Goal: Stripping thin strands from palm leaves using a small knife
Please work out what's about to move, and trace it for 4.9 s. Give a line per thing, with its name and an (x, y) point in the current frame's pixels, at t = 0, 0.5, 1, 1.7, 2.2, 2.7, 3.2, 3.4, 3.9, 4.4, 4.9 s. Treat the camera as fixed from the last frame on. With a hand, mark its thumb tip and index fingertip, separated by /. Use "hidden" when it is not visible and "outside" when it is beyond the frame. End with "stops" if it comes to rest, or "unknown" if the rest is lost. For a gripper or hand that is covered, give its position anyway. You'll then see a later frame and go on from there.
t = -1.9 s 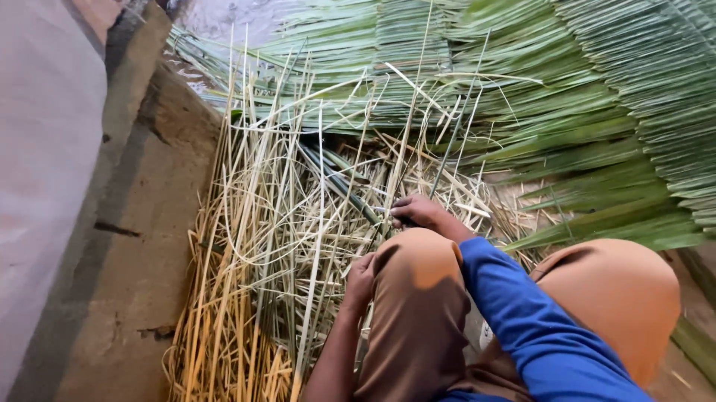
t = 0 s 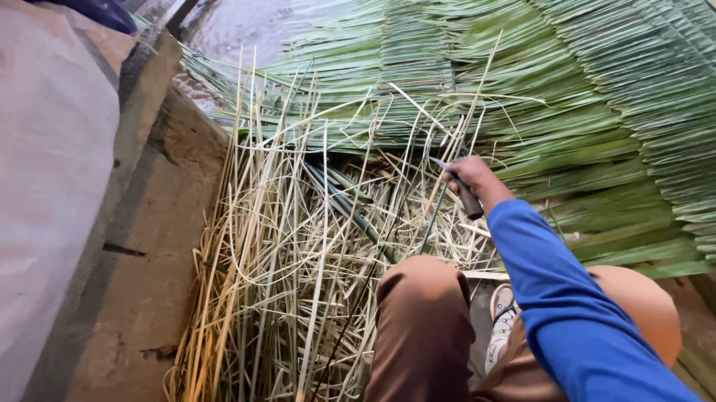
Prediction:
small knife with dark wooden handle: (460, 188) (459, 190) (382, 232) (394, 232) (413, 218) (462, 167) (573, 85) (570, 105) (556, 136) (553, 144) (539, 150)
thin pale palm strip: (447, 159) (449, 159) (360, 212) (386, 215) (390, 207) (395, 228) (366, 320) (368, 288) hidden hidden hidden
right hand: (448, 166)/(448, 168) (443, 171)/(443, 171) (372, 223)/(370, 222) (386, 225)/(383, 224) (399, 201)/(399, 200) (447, 135)/(441, 138) (578, 37)/(562, 40) (561, 57)/(555, 62) (534, 106)/(529, 109) (534, 112)/(529, 117) (518, 131)/(513, 138)

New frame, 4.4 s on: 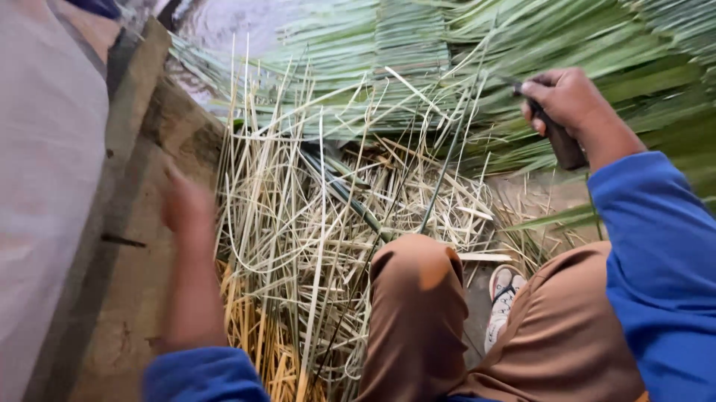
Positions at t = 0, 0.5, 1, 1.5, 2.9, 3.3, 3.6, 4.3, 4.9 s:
small knife with dark wooden handle: (547, 121) (532, 128) (528, 138) (528, 132) (529, 136) (516, 133) (507, 138) (511, 139) (506, 147)
long tan palm strip: hidden hidden hidden hidden (352, 207) (358, 196) (373, 162) (372, 189) (372, 189)
left hand: (190, 187)/(169, 163) (256, 224)/(235, 206) (336, 258)/(337, 262) (322, 247)/(325, 240) (347, 247)/(353, 245) (349, 233)/(351, 229) (376, 162)/(374, 155) (335, 276)/(326, 266) (340, 244)/(338, 240)
right hand: (527, 88)/(522, 94) (511, 108)/(506, 117) (509, 124)/(507, 135) (506, 118)/(505, 128) (503, 122)/(501, 132) (495, 122)/(495, 130) (482, 127)/(481, 132) (488, 128)/(488, 136) (490, 140)/(490, 146)

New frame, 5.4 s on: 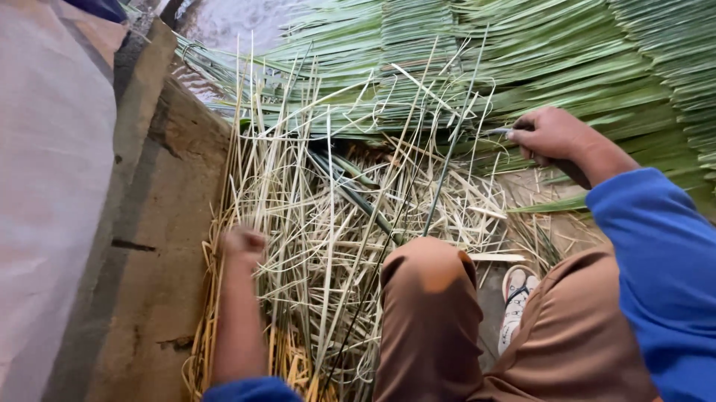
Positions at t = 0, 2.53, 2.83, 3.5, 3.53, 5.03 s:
small knife with dark wooden handle: (534, 148) (524, 141) (530, 158) (523, 155) stops
left hand: (245, 227)/(248, 214) (200, 228)/(199, 229) (311, 300)/(309, 303) (360, 291)/(352, 281) (357, 289)/(351, 281) (345, 267)/(348, 263)
right hand: (513, 138)/(513, 147) (502, 136)/(503, 142) (497, 146)/(496, 147) (495, 148)/(497, 148) (496, 149)/(497, 149) (492, 147)/(496, 154)

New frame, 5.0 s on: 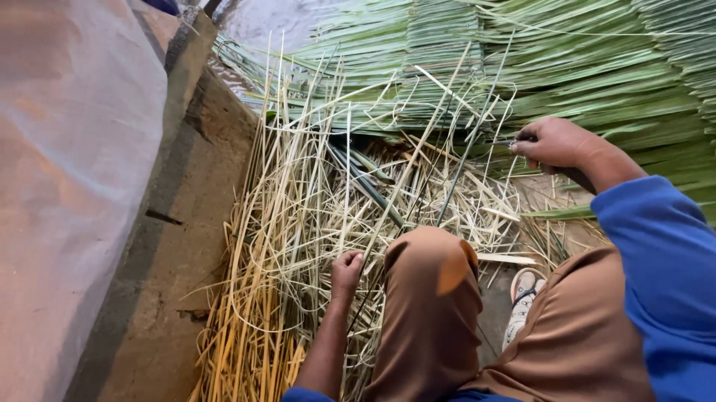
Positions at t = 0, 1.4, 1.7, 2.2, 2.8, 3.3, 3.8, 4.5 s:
small knife with dark wooden handle: (545, 159) (485, 170) (510, 130) (489, 136) (469, 149) (495, 113) (460, 210) (473, 186)
long tan palm strip: (401, 188) (435, 166) (426, 178) (419, 168) (418, 158) (423, 171) (426, 161) (426, 172)
left hand: (360, 258)/(363, 255) (398, 231)/(399, 222) (348, 321)/(357, 319) (354, 300)/(362, 297) (399, 250)/(401, 232) (371, 308)/(388, 310) (404, 215)/(420, 219) (397, 242)/(413, 248)
right hand: (517, 150)/(520, 157) (461, 138)/(457, 128) (490, 93)/(483, 89) (468, 89)/(464, 96) (441, 112)/(439, 100) (473, 74)/(474, 70) (430, 185)/(424, 177) (441, 156)/(438, 156)

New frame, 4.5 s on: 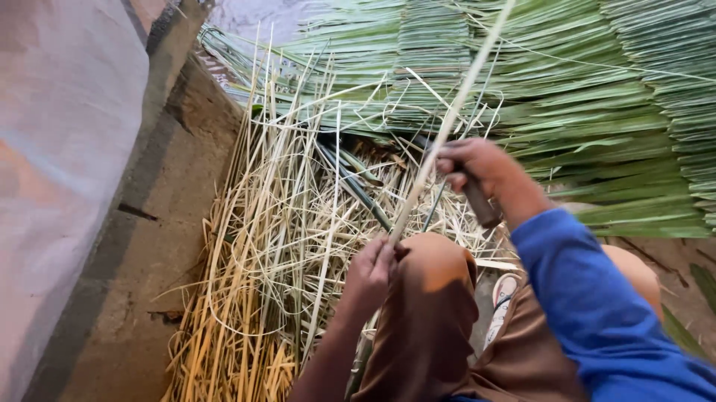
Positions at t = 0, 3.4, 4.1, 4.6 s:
small knife with dark wooden handle: (467, 185) (414, 224) (430, 223) (452, 207)
long tan palm strip: (425, 170) (412, 200) (417, 192) (423, 192)
left hand: (391, 241)/(407, 247) (296, 343)/(289, 329) (395, 241)/(399, 238) (387, 268)/(392, 264)
right hand: (436, 154)/(432, 154) (408, 218)/(409, 219) (414, 208)/(415, 203) (436, 181)/(437, 183)

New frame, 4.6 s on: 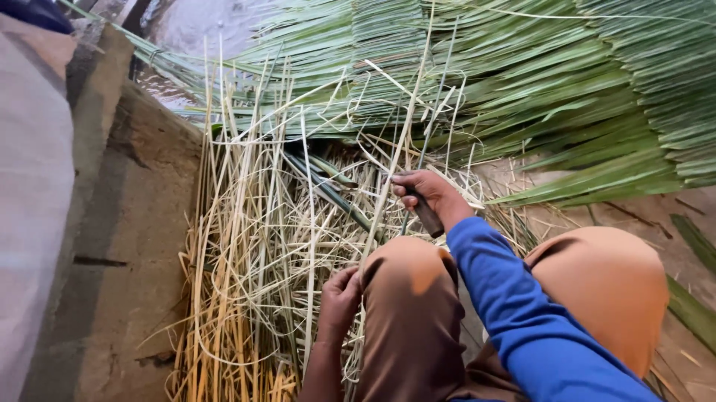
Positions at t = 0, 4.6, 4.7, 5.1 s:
small knife with dark wooden handle: (417, 202) (363, 228) (360, 236) (377, 229)
long tan palm strip: (385, 192) (354, 216) (353, 216) (357, 179)
right hand: (396, 179)/(398, 181) (361, 230)/(360, 227) (360, 233)/(358, 230) (366, 233)/(365, 227)

